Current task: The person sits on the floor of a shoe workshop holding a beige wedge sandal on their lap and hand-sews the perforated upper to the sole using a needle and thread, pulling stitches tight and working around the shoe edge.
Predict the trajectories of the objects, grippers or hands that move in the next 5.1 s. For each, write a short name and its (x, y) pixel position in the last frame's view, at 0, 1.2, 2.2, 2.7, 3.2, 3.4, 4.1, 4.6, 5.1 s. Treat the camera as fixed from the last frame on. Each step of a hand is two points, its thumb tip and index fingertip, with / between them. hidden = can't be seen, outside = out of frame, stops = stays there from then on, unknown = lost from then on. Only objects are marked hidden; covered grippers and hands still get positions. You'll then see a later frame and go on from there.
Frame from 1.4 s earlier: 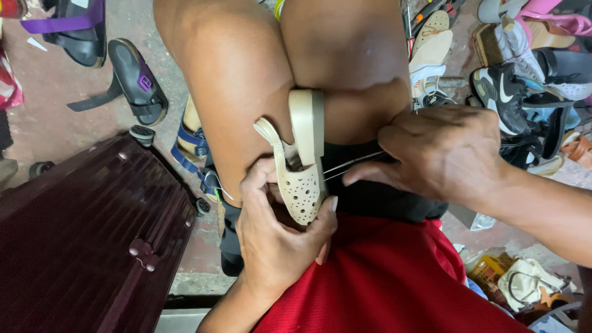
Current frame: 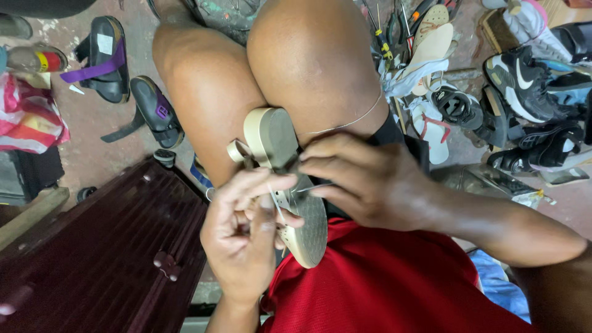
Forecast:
beige perforated wedge sandal: (289, 185) (278, 167) (296, 177) (293, 178) (280, 179) (284, 181) (286, 180) (277, 178) (279, 191)
metal sewing awl needle: (313, 188) hidden (327, 175) (325, 167) (310, 183) (318, 184) (344, 132) (364, 143) (292, 184)
white sewing thread: (342, 125) (330, 156) (262, 198) (359, 128) (360, 130) (365, 128) (315, 167) (329, 158) (333, 134)
left hand: (266, 198)/(261, 173) (330, 210)/(271, 144) (231, 202)/(220, 240) (285, 199)/(272, 185) (292, 200)/(277, 194) (287, 199)/(268, 200) (280, 194)/(269, 185) (281, 195)/(263, 177) (271, 204)/(263, 179)
right hand: (325, 189)/(317, 167) (410, 159)/(405, 147) (300, 201)/(316, 155) (316, 226)/(335, 137) (307, 219)/(319, 174) (325, 199)/(337, 186) (328, 149)/(341, 166) (374, 143)/(356, 143) (330, 196)/(300, 179)

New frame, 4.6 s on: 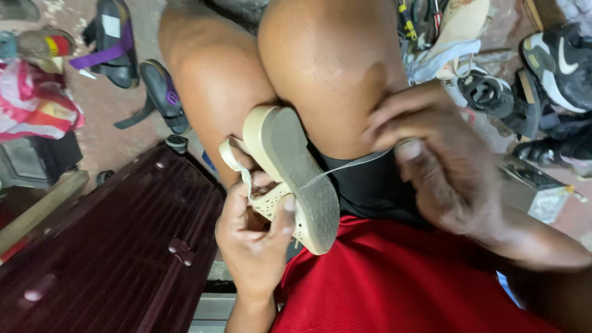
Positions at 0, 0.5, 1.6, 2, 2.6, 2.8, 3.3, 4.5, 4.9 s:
beige perforated wedge sandal: (290, 179) (292, 193) (307, 183) (312, 180) (313, 184) (315, 184) (325, 180) (353, 172) (313, 187)
metal sewing awl needle: (388, 149) (305, 188) (331, 181) (326, 183) (326, 188) (327, 186) hidden hidden (339, 173)
white sewing thread: (347, 165) (352, 135) (373, 124) (377, 133) (385, 129) (385, 124) (378, 111) hidden (385, 116)
left hand: (294, 197)/(275, 177) (283, 208)/(274, 181) (304, 201)/(285, 173) (308, 200)/(291, 166) (310, 202)/(295, 157) (310, 201)/(294, 163) (321, 203)/(306, 174) (292, 271)/(294, 274) (292, 195)/(298, 180)
right hand: (400, 150)/(379, 149) (346, 201)/(314, 184) (371, 188)/(334, 166) (364, 187)/(328, 170) (354, 194)/(329, 178) (340, 192)/(325, 176) (348, 176)/(348, 176) (385, 147)/(384, 146) (355, 175)/(336, 169)

